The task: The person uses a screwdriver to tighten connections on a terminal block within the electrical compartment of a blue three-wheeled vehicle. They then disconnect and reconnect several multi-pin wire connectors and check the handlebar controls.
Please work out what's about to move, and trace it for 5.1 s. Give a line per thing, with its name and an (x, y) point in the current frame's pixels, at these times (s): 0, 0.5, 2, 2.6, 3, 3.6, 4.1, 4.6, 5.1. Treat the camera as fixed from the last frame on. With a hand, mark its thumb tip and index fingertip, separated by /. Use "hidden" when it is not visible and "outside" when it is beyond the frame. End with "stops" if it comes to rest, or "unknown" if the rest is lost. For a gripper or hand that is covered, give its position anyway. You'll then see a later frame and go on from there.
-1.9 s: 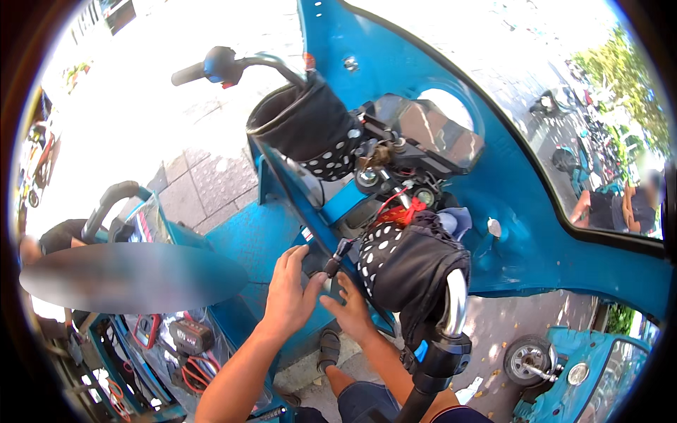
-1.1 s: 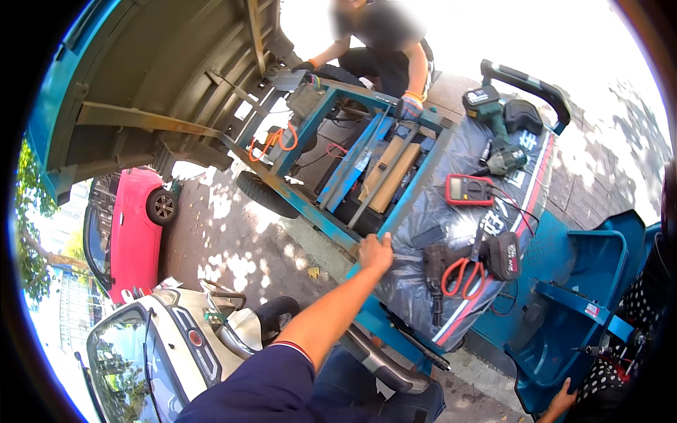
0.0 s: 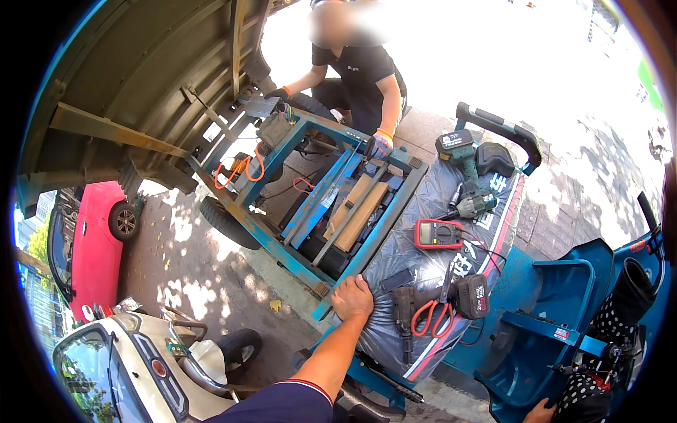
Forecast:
left hand: (359, 276)/(354, 283) (360, 275)/(354, 281) (346, 261)/(337, 263) (348, 262)/(336, 265) (329, 266)/(322, 269) (354, 276)/(349, 283) (355, 275)/(351, 282) (356, 269)/(351, 278) (334, 265)/(329, 257)
right hand: (547, 395)/(550, 404) (547, 399)/(554, 404) (531, 397)/(542, 396) (525, 403)/(532, 403) (524, 401)/(530, 402) (541, 397)/(550, 397) (539, 402)/(549, 401) (533, 408)/(546, 405) (527, 396)/(542, 394)

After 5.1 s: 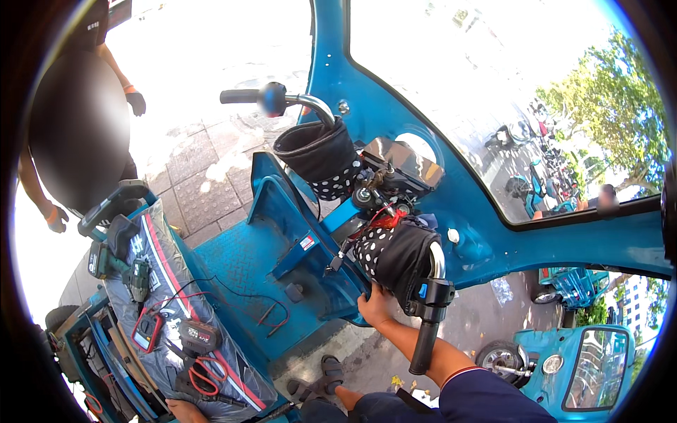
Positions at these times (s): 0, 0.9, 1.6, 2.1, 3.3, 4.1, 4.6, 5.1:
left hand: (177, 398)/(169, 397) (189, 399)/(193, 403) (179, 390)/(188, 394) (176, 386)/(185, 391) (185, 392)/(177, 392) (181, 390)/(189, 393) stops
right hand: (365, 295)/(375, 277) (383, 298)/(392, 286) (379, 284)/(392, 267) (435, 331)/(436, 319) (415, 335)/(419, 336) (432, 308)/(431, 304) (444, 304)/(434, 305) (438, 296)/(434, 305)

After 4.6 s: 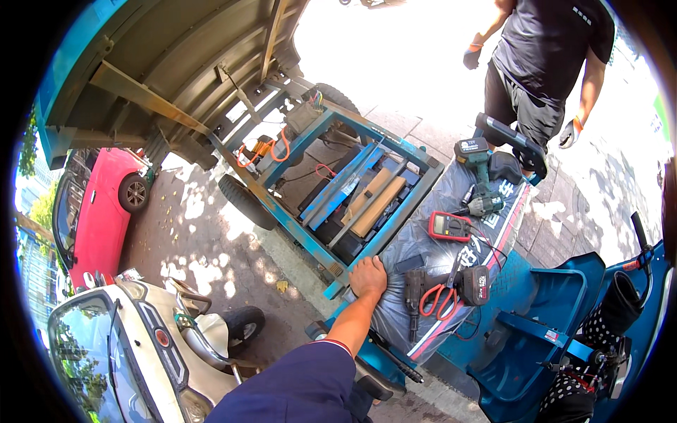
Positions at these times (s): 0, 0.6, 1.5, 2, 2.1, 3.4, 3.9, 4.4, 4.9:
left hand: (376, 257)/(371, 264) (374, 258)/(368, 264) (372, 258)/(364, 263) (332, 293)/(316, 280) (306, 282)/(290, 274) (285, 414)/(286, 411) (249, 402)/(251, 398) (242, 374)/(234, 360) (214, 309)/(208, 283)

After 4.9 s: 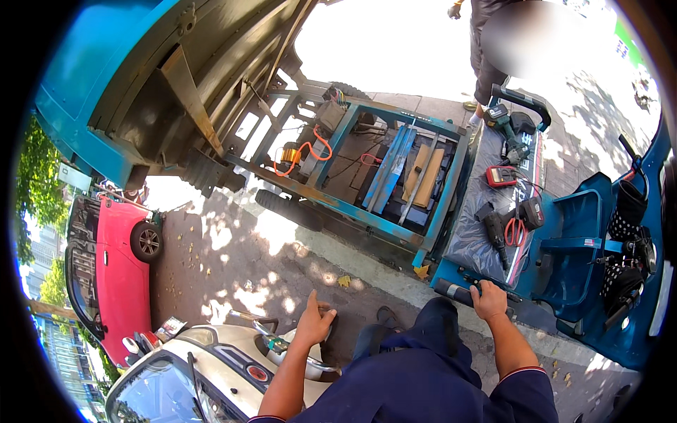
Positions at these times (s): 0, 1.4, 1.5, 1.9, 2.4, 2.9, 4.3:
left hand: (333, 312)/(313, 291) (382, 170)/(359, 161) (388, 167)/(367, 156) (375, 151)/(368, 143) (377, 153)/(372, 147) (380, 124)/(377, 122) (303, 173)/(291, 171)
right hand: (473, 288)/(481, 285) (473, 303)/(482, 296) (474, 303)/(482, 296) (471, 295)/(479, 297) (470, 296)/(481, 301) (471, 297)/(482, 301) (477, 303)/(484, 309)

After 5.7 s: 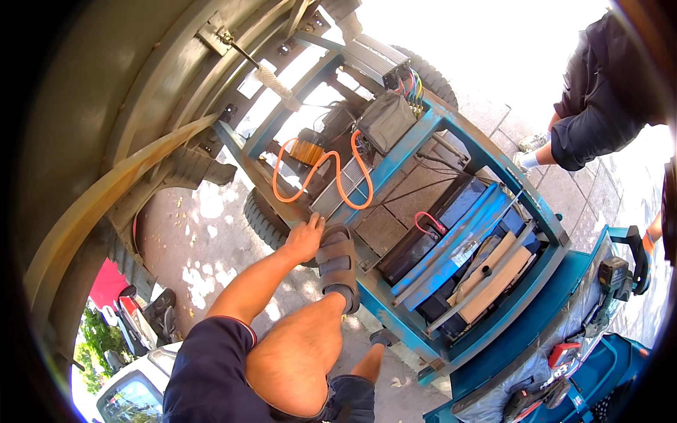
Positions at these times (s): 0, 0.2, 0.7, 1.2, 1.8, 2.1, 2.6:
left hand: (312, 239)/(321, 218) (307, 247)/(321, 220) (311, 241)/(321, 219) (342, 215)/(342, 186) (357, 241)/(353, 235) (359, 248)/(357, 237) (357, 172)/(361, 158)
right hand: outside outside outside outside outside outside outside/(514, 422)

